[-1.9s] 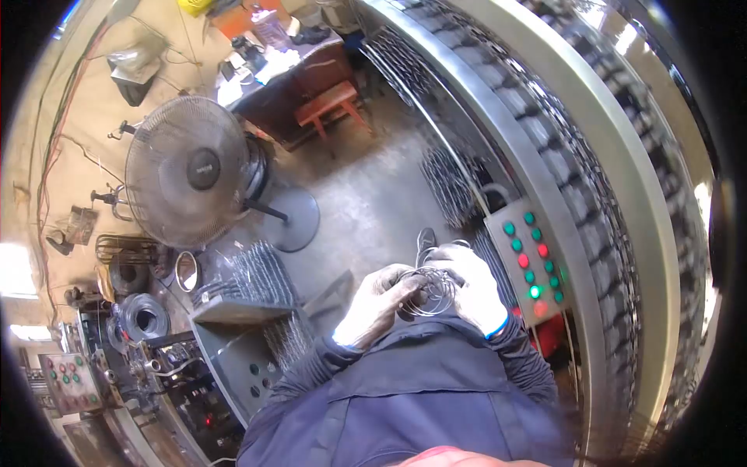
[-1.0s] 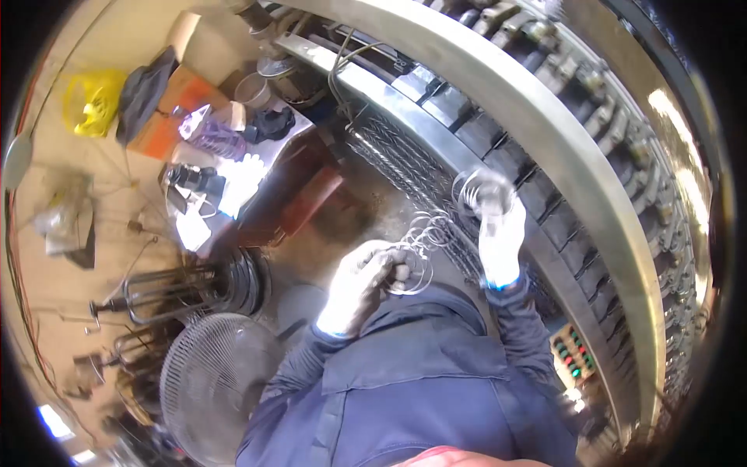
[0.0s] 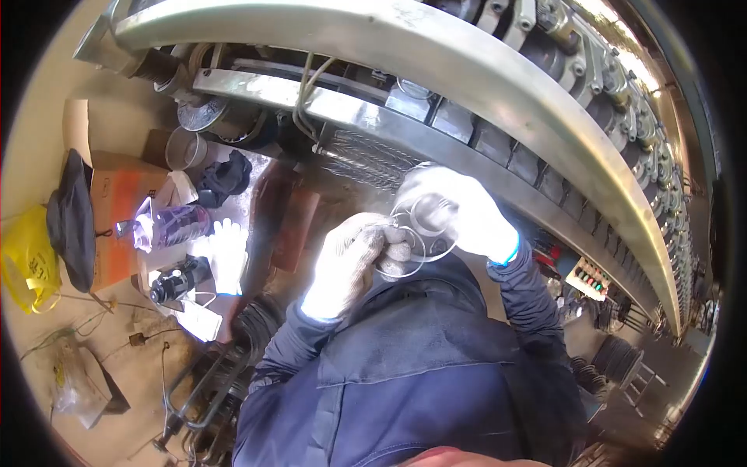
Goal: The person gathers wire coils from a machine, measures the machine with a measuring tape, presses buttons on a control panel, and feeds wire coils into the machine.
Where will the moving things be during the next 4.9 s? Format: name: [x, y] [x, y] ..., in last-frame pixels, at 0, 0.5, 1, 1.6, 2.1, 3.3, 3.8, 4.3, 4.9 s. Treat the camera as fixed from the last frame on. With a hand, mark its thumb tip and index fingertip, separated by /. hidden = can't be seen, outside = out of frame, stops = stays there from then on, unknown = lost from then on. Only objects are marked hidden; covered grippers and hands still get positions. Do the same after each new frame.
small bunch of wire coils: [399, 248] [431, 243] hidden hidden hidden hidden hidden hidden hidden
single wire coil spring: [427, 222] [458, 109] [458, 109] [458, 109] [458, 109] hidden hidden hidden hidden
left hand: [373, 231]/[392, 230] [409, 241]/[424, 244] [455, 247]/[463, 244] [489, 268]/[492, 260] [540, 326]/[536, 312] [472, 384]/[473, 372] [459, 382]/[461, 373] [486, 385]/[484, 373] [522, 431]/[519, 427]
right hand: [423, 215]/[408, 192] [489, 144]/[489, 124] [510, 146]/[517, 132] [515, 127]/[524, 105] [558, 192]/[558, 175] [473, 259]/[469, 254] [491, 181]/[477, 184] [468, 200]/[468, 189] [471, 410]/[464, 404]

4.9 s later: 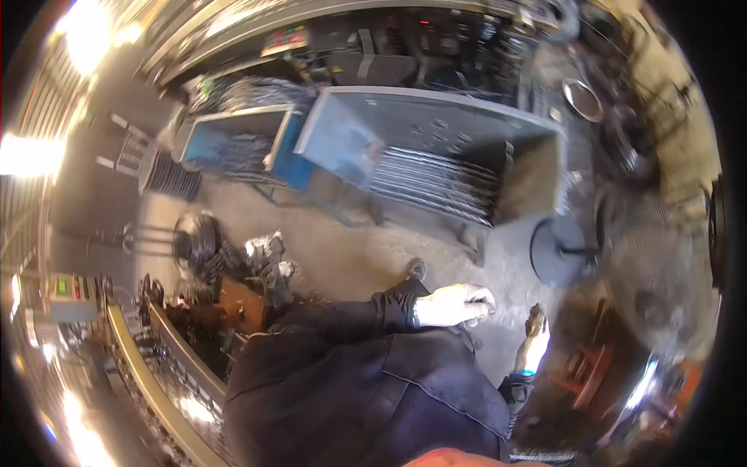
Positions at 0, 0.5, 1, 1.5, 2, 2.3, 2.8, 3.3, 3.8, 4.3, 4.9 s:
red tape measure: hidden [268, 160] [268, 160] [268, 160] [326, 252] [413, 372] [409, 458] outside outside outside [257, 436]
left hand: [487, 313]/[488, 314] [322, 208]/[330, 206] [262, 167]/[261, 167] [270, 163]/[266, 165] [345, 248]/[351, 255] [416, 360]/[413, 358] [527, 463]/[516, 458] outside outside outside [465, 412]/[463, 402]
right hand: [541, 314]/[537, 304] [399, 206]/[397, 206] [353, 194]/[363, 189] [319, 200]/[326, 199] [330, 243]/[355, 230] [408, 375]/[424, 361] [411, 444]/[424, 445] outside outside outside [262, 434]/[260, 439]

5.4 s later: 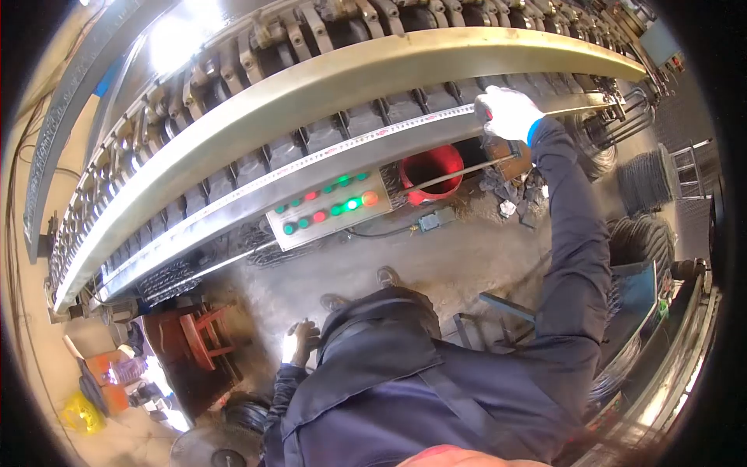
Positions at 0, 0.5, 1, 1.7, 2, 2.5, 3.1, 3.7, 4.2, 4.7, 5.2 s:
red tape measure: [486, 113] [487, 108] [484, 107] [484, 106] [485, 107] [337, 256] [339, 341] [493, 315] [593, 273] hidden outside
left hand: [303, 320]/[313, 324] [315, 327]/[320, 330] [320, 320]/[324, 327] [320, 322]/[326, 329] [318, 324]/[324, 330] [205, 307]/[231, 284] [281, 340]/[288, 331] [446, 327]/[447, 315] [605, 285]/[602, 267] unknown
right hand: [490, 125]/[486, 108] [495, 122]/[491, 106] [493, 117]/[489, 104] [494, 118]/[489, 103] [493, 118]/[488, 103] [337, 283]/[327, 267] [333, 359]/[329, 345] [490, 323]/[489, 310] [615, 287]/[613, 267] [647, 225]/[651, 217] [685, 125]/[693, 120]

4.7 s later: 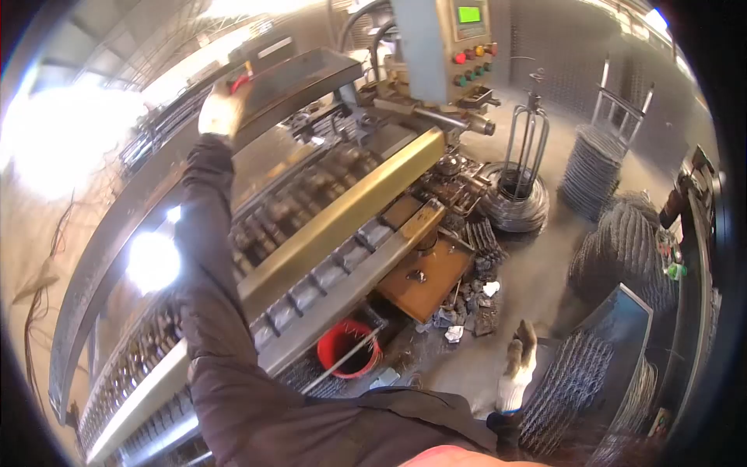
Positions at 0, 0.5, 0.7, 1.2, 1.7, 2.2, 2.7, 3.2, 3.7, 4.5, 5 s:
red tape measure: [240, 84] [243, 117] stops
left hand: [254, 90]/[237, 84] [247, 117]/[238, 115] [293, 119]/[282, 111] [444, 252]/[427, 241] [458, 317]/[443, 323] [438, 378]/[432, 374] [439, 362]/[435, 358] [439, 367]/[434, 364] [440, 359]/[435, 357] stops
right hand: [520, 344]/[529, 322] [516, 149]/[523, 123] [493, 73]/[501, 56] [479, 52]/[491, 46] [484, 62]/[487, 53] [485, 63]/[492, 52] [485, 64]/[490, 54] [486, 53]/[492, 49] stops

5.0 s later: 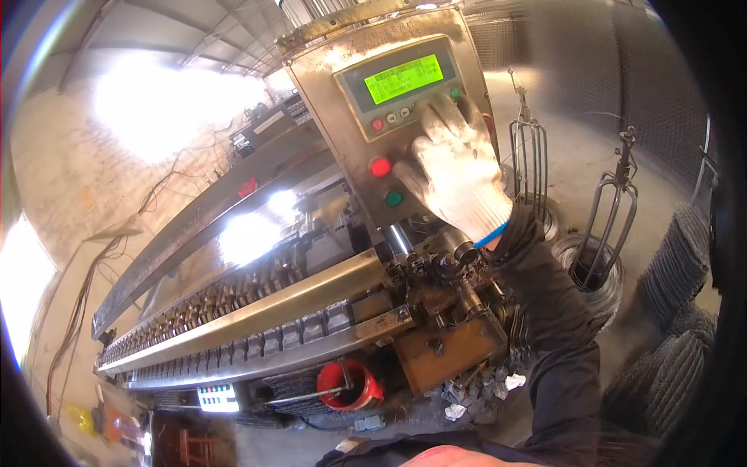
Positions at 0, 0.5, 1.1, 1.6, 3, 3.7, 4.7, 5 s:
left hand: [374, 435]/[375, 430] [374, 438]/[374, 433] [374, 441]/[375, 436] [371, 442]/[372, 437] outside outside outside outside
right hand: [407, 166]/[426, 146] [410, 168]/[428, 149] [426, 170]/[446, 155] [433, 135]/[456, 131] [274, 466]/[271, 461] outside outside outside

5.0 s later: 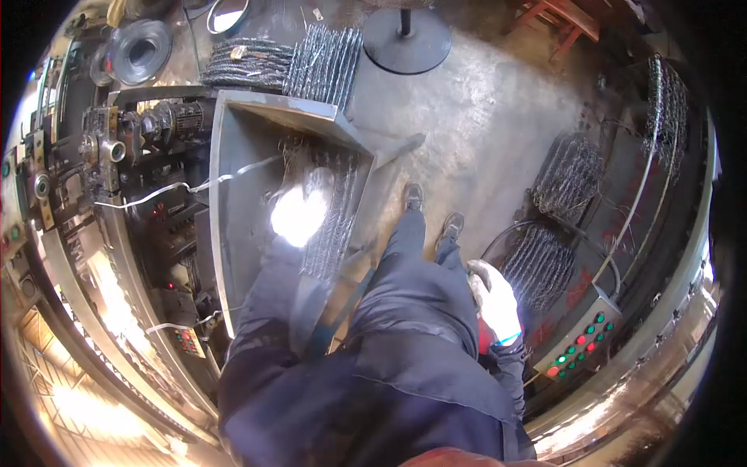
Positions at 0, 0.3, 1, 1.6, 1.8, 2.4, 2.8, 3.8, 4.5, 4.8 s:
long stack of nested wire coils: [330, 216] [392, 254] hidden hidden hidden hidden hidden hidden hidden hidden
left hand: [319, 194]/[306, 193] [383, 266]/[371, 250] [705, 274]/[696, 252] unknown
right hand: [472, 280]/[474, 265] [486, 278]/[492, 254] [706, 276]/[705, 265] unknown

